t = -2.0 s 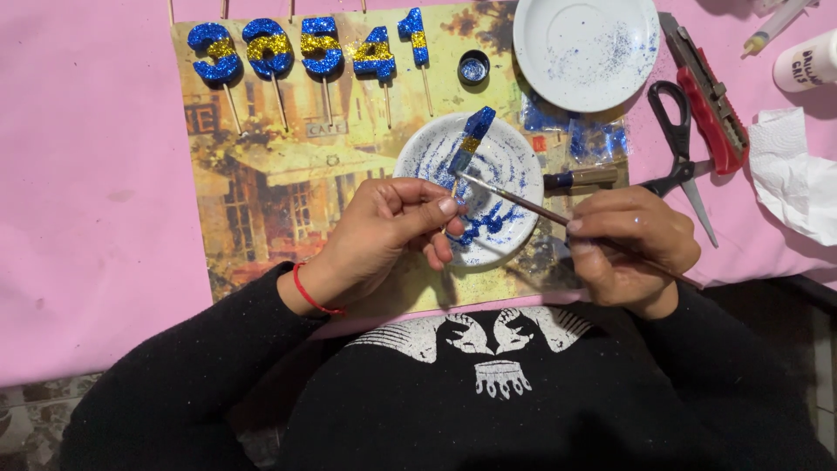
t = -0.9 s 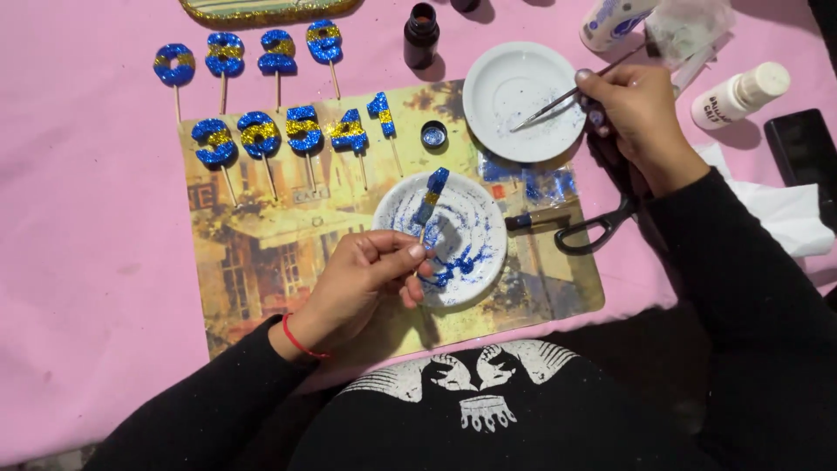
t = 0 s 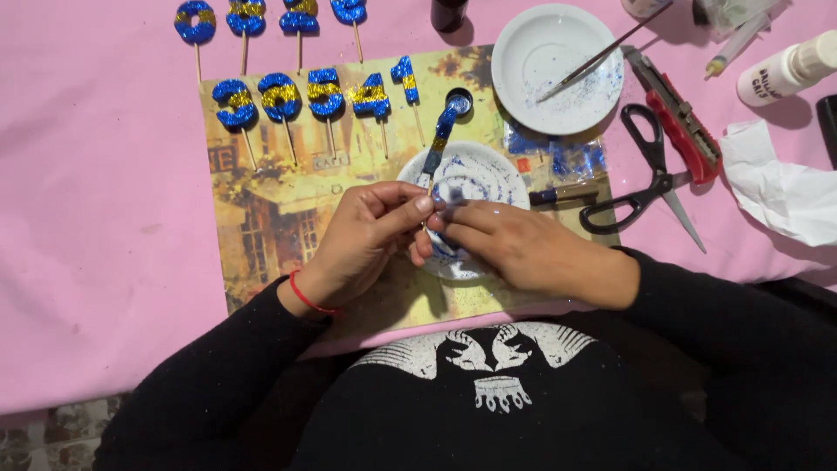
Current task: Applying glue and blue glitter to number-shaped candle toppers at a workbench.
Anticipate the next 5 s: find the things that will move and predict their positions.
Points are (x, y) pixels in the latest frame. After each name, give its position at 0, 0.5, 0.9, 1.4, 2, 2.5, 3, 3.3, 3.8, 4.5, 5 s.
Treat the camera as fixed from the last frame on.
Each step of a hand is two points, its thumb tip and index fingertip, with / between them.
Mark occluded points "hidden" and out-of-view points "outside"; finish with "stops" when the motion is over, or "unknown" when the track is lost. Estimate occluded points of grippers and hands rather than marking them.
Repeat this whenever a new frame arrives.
blue and gold glitter number candle: (439, 140) (440, 139) (442, 148) (441, 153) (445, 157) stops
wooden toothpick: (429, 194) (428, 189) (430, 196) (430, 199) (430, 207) stops
left hand: (433, 198)/(440, 201) (431, 197)/(437, 201) (434, 201)/(441, 206) (434, 204)/(439, 209) (434, 211)/(441, 217) stops
right hand: (466, 250)/(453, 232) (471, 234)/(477, 208) (461, 252)/(456, 226) (465, 234)/(456, 227) (442, 170)/(434, 178) (447, 164)/(442, 173) (449, 176)/(445, 164) (452, 178)/(448, 168) (477, 219)/(457, 188) (453, 221)/(454, 212) (455, 229)/(457, 217)

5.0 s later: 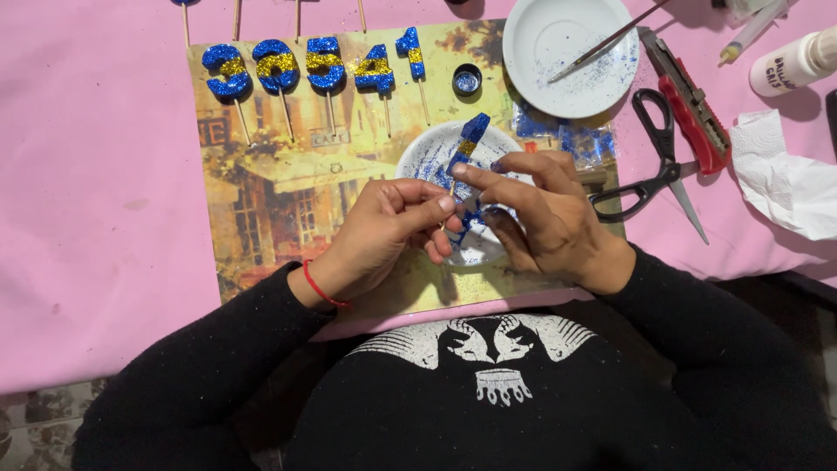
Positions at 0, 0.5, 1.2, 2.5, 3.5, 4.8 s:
blue and gold glitter number candle: (468, 144) (465, 146) (469, 147) (495, 180) (506, 189) (495, 184)
thin brown paintbrush: (612, 38) (612, 38) (612, 38) (612, 38) (627, 46) (629, 50)
wooden toothpick: (450, 195) (450, 195) (452, 195) (453, 174) (447, 177) (440, 171)
left hand: (453, 197)/(461, 203) (455, 198)/(460, 203) (455, 199)/(462, 206) (438, 181)/(442, 181) (448, 182)/(451, 178) (443, 174)/(442, 172)
right hand: (480, 213)/(482, 201) (494, 195)/(495, 189) (507, 187)/(506, 184) (522, 238)/(520, 236) (646, 20)/(677, 47) outside/(662, 24)

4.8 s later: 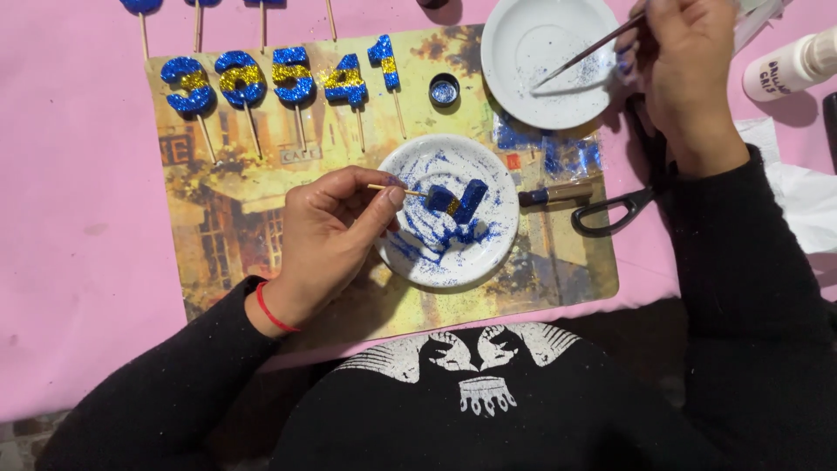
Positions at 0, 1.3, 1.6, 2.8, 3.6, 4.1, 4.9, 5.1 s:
blue and gold glitter number candle: (456, 203) (441, 225) (435, 222) (437, 222) (440, 224) (442, 222) stops
thin brown paintbrush: (605, 41) (586, 200) (588, 223) (576, 251) (592, 228) (589, 212) (613, 185) (616, 185)
wooden toothpick: (398, 190) (400, 224) (403, 228) (409, 235) (412, 237) (413, 239) (409, 228) (410, 227)
left hand: (400, 194)/(400, 190) (408, 227)/(407, 227) (411, 232)/(410, 234) (417, 240)/(414, 234) (418, 243)/(416, 236) (420, 248)/(419, 237) (415, 232)/(415, 227) (416, 230)/(415, 226)
right hand: outside/(640, 15) (642, 195)/(625, 192) (621, 213)/(598, 213) (575, 269)/(562, 246) (586, 227)/(575, 215) (591, 217)/(582, 201) (667, 178)/(645, 170) (662, 176)/(642, 170)

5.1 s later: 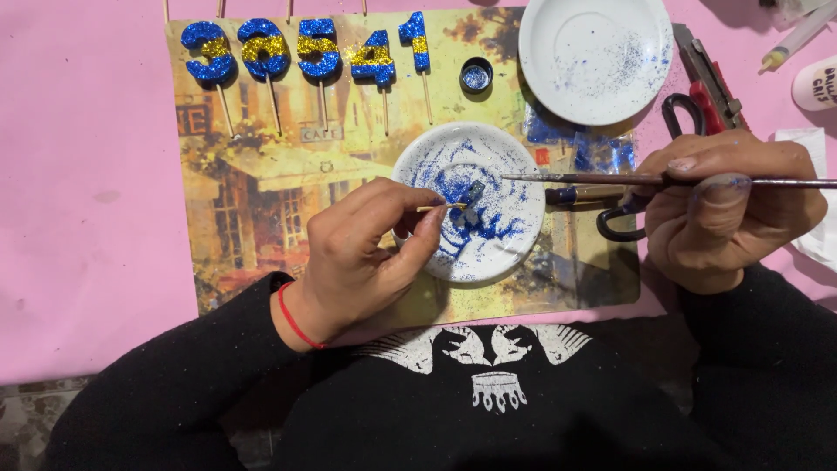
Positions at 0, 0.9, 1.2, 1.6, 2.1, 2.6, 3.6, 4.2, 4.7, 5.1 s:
thin brown paintbrush: (674, 181) (626, 151) (632, 148) (632, 146) (633, 149) (636, 136) (664, 137) (671, 131) stops
wooden toothpick: (433, 208) (428, 214) (430, 214) (429, 213) (430, 214) (428, 211) (415, 189) (438, 204) hidden hidden
left hand: (439, 212)/(438, 207) (432, 218)/(431, 213) (433, 216)/(431, 212) (432, 215)/(432, 214) (431, 216)/(431, 215) (429, 214)/(431, 212) (414, 179)/(409, 189) (426, 195)/(401, 189) (454, 235)/(430, 199) (461, 230)/(435, 203)
right hand: (726, 174)/(699, 164) (624, 140)/(601, 144) (632, 140)/(606, 145) (630, 137)/(604, 142) (632, 138)/(606, 144) (645, 132)/(624, 128) (668, 132)/(653, 127) (690, 125)/(669, 116) (698, 120)/(678, 114) (689, 124)/(671, 115)

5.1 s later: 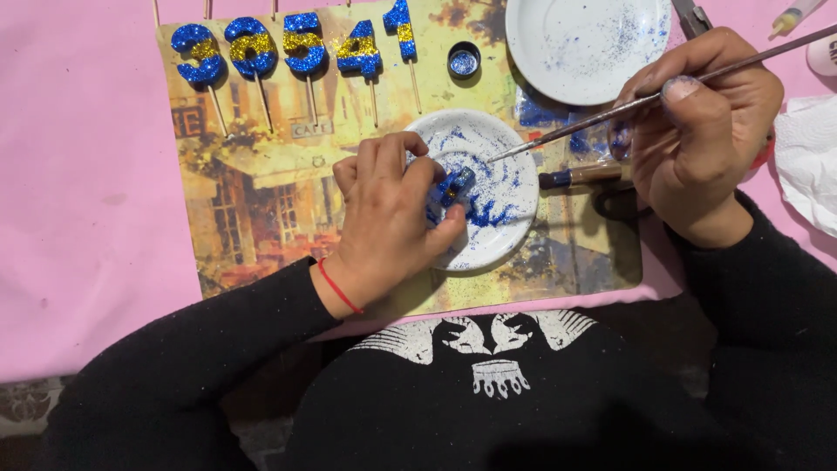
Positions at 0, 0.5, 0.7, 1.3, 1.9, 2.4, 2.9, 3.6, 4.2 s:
blue and gold glitter number candle: (458, 186) (462, 189) (464, 190) (460, 189) (465, 194) (461, 204) (468, 219) (466, 209) (462, 211)
thin brown paintbrush: (658, 96) (643, 110) (644, 112) (640, 141) (785, 42) (751, 41) (769, 61) (702, 60) (793, 94)
left hand: (457, 210)/(431, 184) (455, 204)/(442, 186) (457, 200)/(446, 187) (453, 205)/(450, 193) (453, 211)/(450, 197) (450, 218)/(445, 195) (448, 206)/(450, 225) (450, 198)/(454, 216) (446, 198)/(449, 217)
right hand: (675, 89)/(659, 82) (651, 101)/(634, 102) (654, 104)/(639, 104) (648, 131)/(631, 131) (779, 35)/(751, 43) (777, 67)/(772, 46) (801, 57)/(786, 55) (723, 46)/(713, 50) (819, 78)/(796, 86)

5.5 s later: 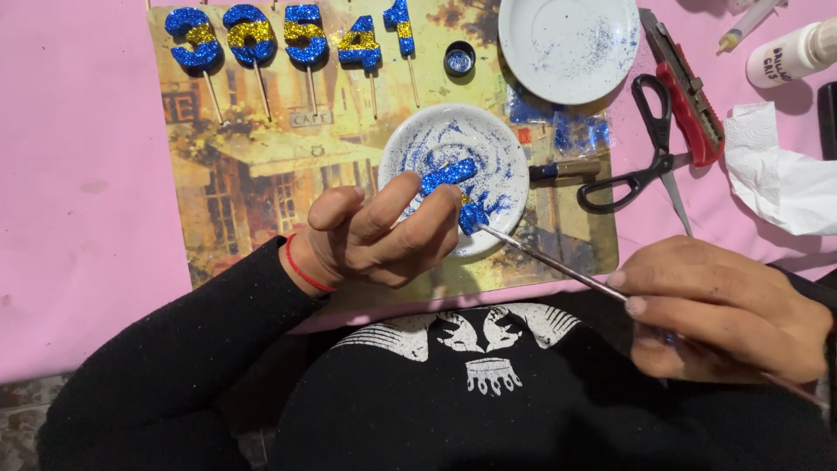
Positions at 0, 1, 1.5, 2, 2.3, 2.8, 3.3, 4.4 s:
blue and gold glitter number candle: (459, 195) (460, 193) (463, 193) (460, 194) (446, 177) (437, 173) (426, 165) (425, 185)
thin brown paintbrush: (647, 311) (660, 284) (670, 281) (778, 231) (690, 59) (629, 37) (593, 49) (593, 49)
left hand: (446, 225)/(444, 209) (446, 181)/(444, 206) (447, 183)/(445, 204) (447, 186)/(446, 201) (433, 194)/(430, 177) (428, 192)/(421, 177) (416, 179)/(403, 171) (426, 198)/(412, 190)
right hand: (636, 356)/(630, 303) (659, 285)/(647, 270) (670, 279)/(661, 261) (737, 267)/(777, 210) (694, 138)/(674, 68) (659, 51)/(659, 31) (524, 191)/(518, 168) (497, 197)/(475, 197)

